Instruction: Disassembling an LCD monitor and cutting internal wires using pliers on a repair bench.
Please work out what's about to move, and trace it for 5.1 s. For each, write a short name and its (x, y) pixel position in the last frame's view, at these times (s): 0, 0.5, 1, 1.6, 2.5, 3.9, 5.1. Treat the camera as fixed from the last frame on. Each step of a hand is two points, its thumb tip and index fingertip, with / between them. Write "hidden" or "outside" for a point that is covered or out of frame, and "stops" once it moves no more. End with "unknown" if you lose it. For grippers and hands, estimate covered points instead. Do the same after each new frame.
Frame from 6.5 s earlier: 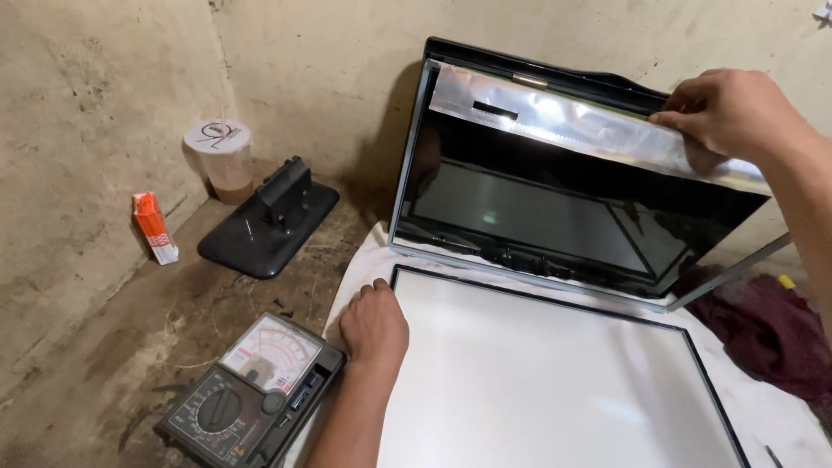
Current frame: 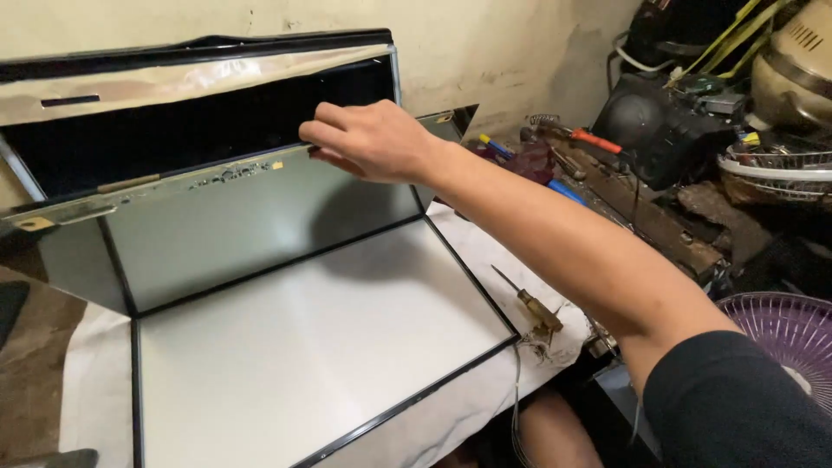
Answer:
LCD glass panel with green circuit board: (247, 221) (273, 202) (279, 196) (312, 265) (371, 352) (375, 341) (343, 331)
right hand: (312, 147)/(310, 134) (302, 121)/(315, 120) (310, 117)/(320, 110) (376, 240)/(376, 239) (556, 383)/(545, 368) (520, 395)/(525, 352) (551, 369)/(556, 335)

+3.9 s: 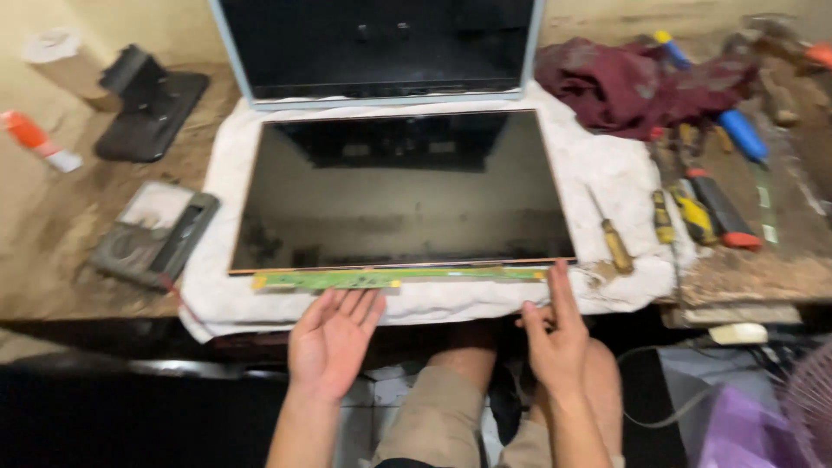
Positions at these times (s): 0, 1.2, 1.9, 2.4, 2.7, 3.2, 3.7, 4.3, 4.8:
LCD glass panel with green circuit board: (403, 192) (374, 169) (386, 59) (404, 83) (397, 171) (392, 190) (386, 192) (397, 187) (386, 191)
white backlight unit with black rim and metal back: (350, 182) (350, 182) (350, 182) (350, 182) (350, 182) hidden hidden hidden (382, 264)
left hand: (333, 293)/(338, 293) (326, 191)/(339, 195) (294, 1)/(312, 3) (296, 54)/(312, 54) (323, 223)/(335, 222) (340, 267)/(351, 267) (340, 277)/(344, 287) (330, 295)/(352, 305) (221, 251)/(218, 254)
right hand: (530, 307)/(554, 270) (572, 295)/(595, 264) (589, 298)/(595, 272) (638, 374)/(636, 356) (658, 396)/(657, 380) (669, 410)/(664, 395) (653, 383)/(647, 367) (548, 346)/(547, 325) (574, 252)/(576, 250)

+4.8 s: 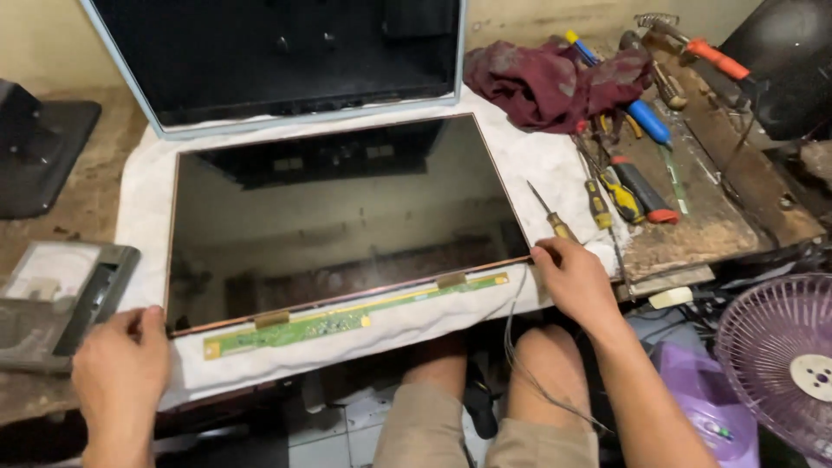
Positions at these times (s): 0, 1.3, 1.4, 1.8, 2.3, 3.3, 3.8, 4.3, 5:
LCD glass panel with green circuit board: (341, 218) (308, 129) (297, 105) (296, 0) outside outside outside (342, 192) (340, 217)
white backlight unit with black rim and metal back: (351, 299) (321, 138) (315, 116) (310, 62) (310, 57) (299, 54) (301, 59) (358, 232) hidden
left hand: (154, 315)/(149, 318) (46, 155)/(10, 132) (31, 121)/outside (114, 18)/outside outside outside (144, 6)/outside (201, 254)/(184, 233) (252, 331)/(211, 271)
right hand: (536, 253)/(536, 249) (517, 108)/(551, 79) (510, 77)/(548, 56) outside outside outside outside (563, 265)/(551, 250) (602, 311)/(589, 296)

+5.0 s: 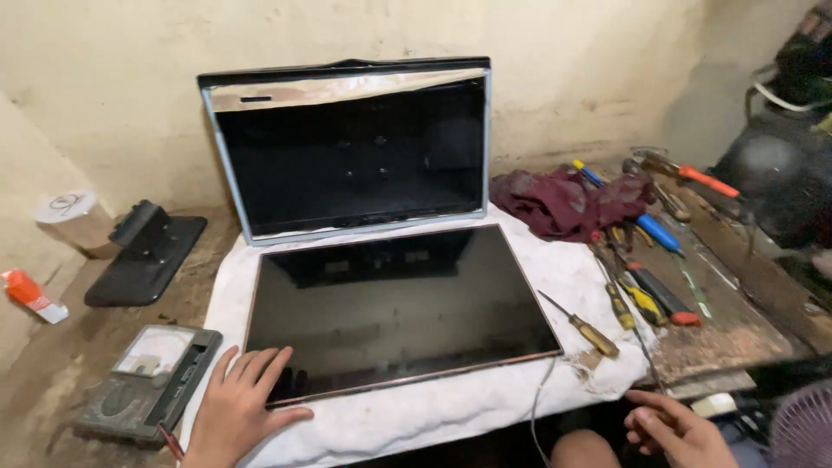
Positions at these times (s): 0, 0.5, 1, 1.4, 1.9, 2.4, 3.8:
silver metal bezel frame with foil strip: (348, 88) (336, 84) (339, 101) (350, 272) (399, 391) (396, 395) (416, 400)
left hand: (310, 411)/(286, 352) (268, 386)/(252, 342) (246, 372)/(240, 345) (178, 383)/(212, 358) (235, 404)/(220, 394) (235, 377)/(229, 385) (232, 386)/(228, 396)
right hand: (641, 412)/(626, 395) (401, 122)/(386, 76) (414, 101)/(412, 94) (454, 258)/(448, 255) (461, 393)/(451, 384) (537, 307)/(544, 297) (553, 328)/(555, 320)

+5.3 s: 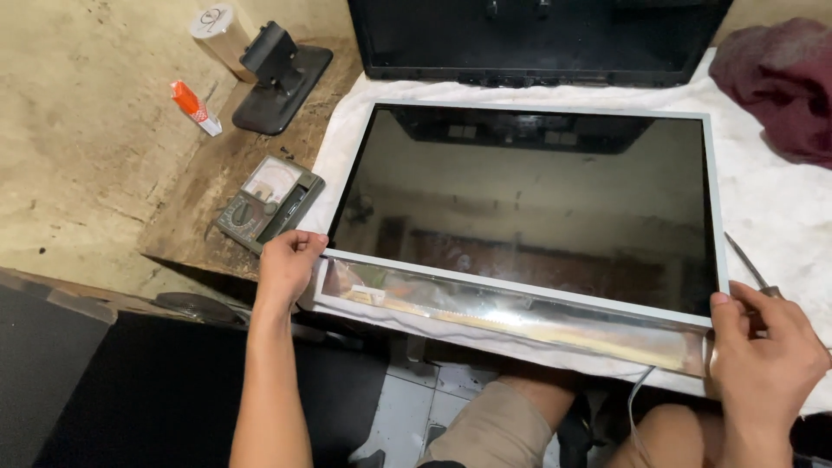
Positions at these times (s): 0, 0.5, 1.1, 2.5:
silver metal bezel frame with foil strip: (514, 309) (508, 313) (498, 314) (485, 325)
left hand: (322, 236)/(323, 247) (319, 246)/(319, 252) (328, 227)/(320, 245) (371, 127)/(351, 138)
right hand: (727, 296)/(736, 283) (729, 295)/(738, 282) (717, 294)/(723, 275) (701, 145)/(705, 124)

